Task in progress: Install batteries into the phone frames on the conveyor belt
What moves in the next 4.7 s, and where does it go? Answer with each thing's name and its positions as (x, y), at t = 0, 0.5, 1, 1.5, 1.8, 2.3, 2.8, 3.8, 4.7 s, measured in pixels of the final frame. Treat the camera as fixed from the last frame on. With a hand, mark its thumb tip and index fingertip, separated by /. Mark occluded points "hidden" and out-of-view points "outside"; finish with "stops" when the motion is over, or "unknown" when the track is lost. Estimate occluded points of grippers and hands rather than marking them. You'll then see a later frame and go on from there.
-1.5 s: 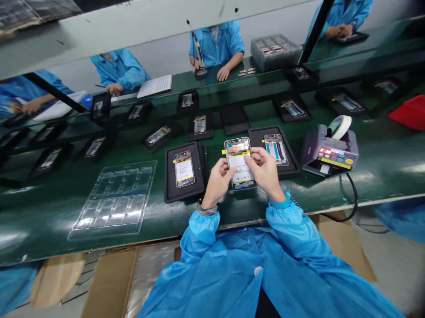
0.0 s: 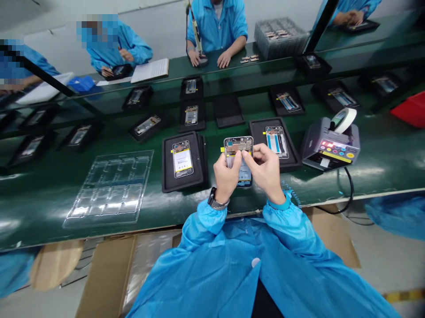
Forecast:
white battery with yellow edges: (240, 168) (242, 170) (243, 170) (245, 168) (244, 164) (246, 162) (250, 159) (249, 159) (236, 157)
open phone frame: (239, 161) (240, 163) (241, 163) (243, 165) (244, 161) (244, 159) (248, 156) (247, 156) (235, 153)
small piece of white tape: hidden hidden hidden hidden (324, 163) (311, 168) (261, 171) hidden hidden
left hand: (242, 151)/(240, 155) (243, 154)/(240, 156) (246, 152)/(241, 157) (248, 167)/(243, 159) (250, 163)/(242, 155) (252, 160)/(245, 153) (255, 157)/(247, 150) (255, 158)/(247, 150) (243, 155)/(236, 147)
right hand: (242, 151)/(251, 158) (243, 153)/(252, 161) (246, 154)/(254, 161) (289, 156)/(287, 161) (333, 164)/(332, 170) (310, 167)/(310, 172) (260, 171)/(262, 177) (255, 173)/(266, 167) (240, 168)/(245, 168)

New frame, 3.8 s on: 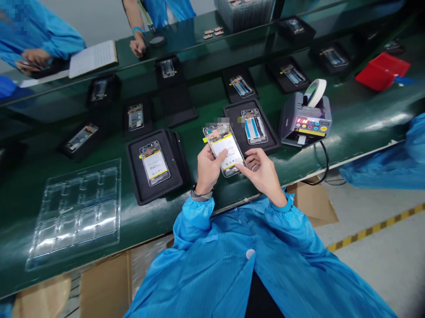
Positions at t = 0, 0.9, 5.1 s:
white battery with yellow edges: (226, 151) (206, 156) outside
open phone frame: (224, 148) (204, 152) outside
left hand: (231, 150)/(223, 142) (216, 150)/(209, 141) (133, 174)/(133, 177)
right hand: (235, 166)/(245, 156) (215, 165)/(224, 162) (314, 140)/(317, 145)

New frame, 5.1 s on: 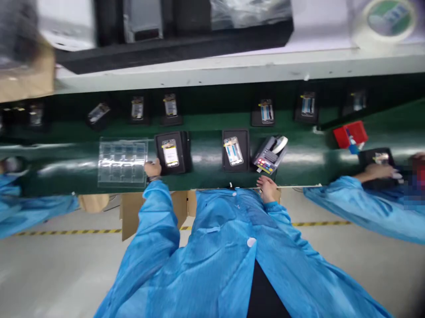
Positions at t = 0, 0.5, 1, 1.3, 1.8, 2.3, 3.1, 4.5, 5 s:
black tray with phone and white battery: (171, 153) (171, 152) (182, 155) (201, 151) (218, 145) (218, 143) (217, 143) (195, 113) (192, 111)
small piece of white tape: hidden hidden hidden hidden (252, 172) (230, 160) hidden hidden hidden
left hand: (159, 160)/(159, 160) (160, 160)/(160, 161) (173, 161)/(172, 161) (194, 157)/(193, 155) (217, 157)/(207, 152) (220, 159)/(208, 155) (218, 159)/(207, 154) (195, 110)/(187, 104) unknown
right hand: (263, 175)/(264, 178) (260, 170)/(263, 174) (261, 170)/(263, 173) (260, 170)/(263, 173) (252, 172)/(255, 174) (231, 160)/(233, 163) (227, 158)/(237, 147) (240, 164)/(241, 166) (256, 183)/(255, 185)

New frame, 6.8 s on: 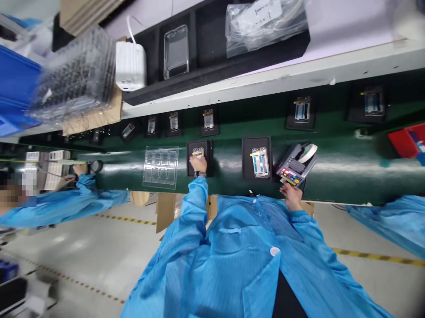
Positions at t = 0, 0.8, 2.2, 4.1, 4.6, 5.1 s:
black tray with phone and white battery: hidden (193, 163) (243, 154) (223, 134) (216, 130) (208, 125)
small piece of white tape: hidden (272, 189) (255, 167) hidden hidden hidden
right hand: (281, 180)/(286, 185) (272, 189)/(274, 191) (257, 168)/(257, 170) (253, 164)/(259, 156) (287, 182)/(287, 187) (280, 180)/(284, 184)

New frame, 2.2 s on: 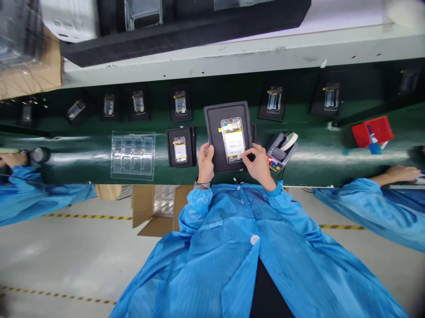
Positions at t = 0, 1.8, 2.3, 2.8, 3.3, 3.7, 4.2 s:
black tray with phone and white battery: (230, 137) (208, 114) (199, 107) (190, 100) stops
black tray with phone and white battery: (180, 148) (180, 148) (180, 148) (179, 147) (179, 150) (223, 139) (237, 135)
small piece of white tape: hidden hidden (265, 168) (261, 171) (256, 175) (240, 157) (244, 155)
left hand: (212, 145)/(211, 144) (210, 130)/(200, 124) unknown
right hand: (242, 155)/(242, 157) (238, 151)/(244, 143) (269, 169)/(269, 174) (263, 168)/(266, 171) (253, 174)/(257, 177) (241, 159)/(242, 161) (245, 157)/(246, 158)

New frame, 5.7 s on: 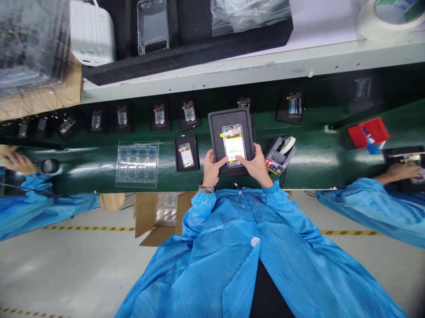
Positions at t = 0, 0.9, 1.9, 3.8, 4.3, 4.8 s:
black tray with phone and white battery: (232, 142) (208, 112) stops
black tray with blue-striped phone frame: (244, 103) (244, 103) hidden (247, 148) stops
left hand: (229, 157)/(219, 151) (206, 113)/(200, 109) unknown
right hand: (236, 156)/(248, 143) (252, 173)/(252, 170) (275, 191)/(274, 193) (244, 175)/(243, 169) (273, 206)/(268, 213) (280, 205)/(277, 213)

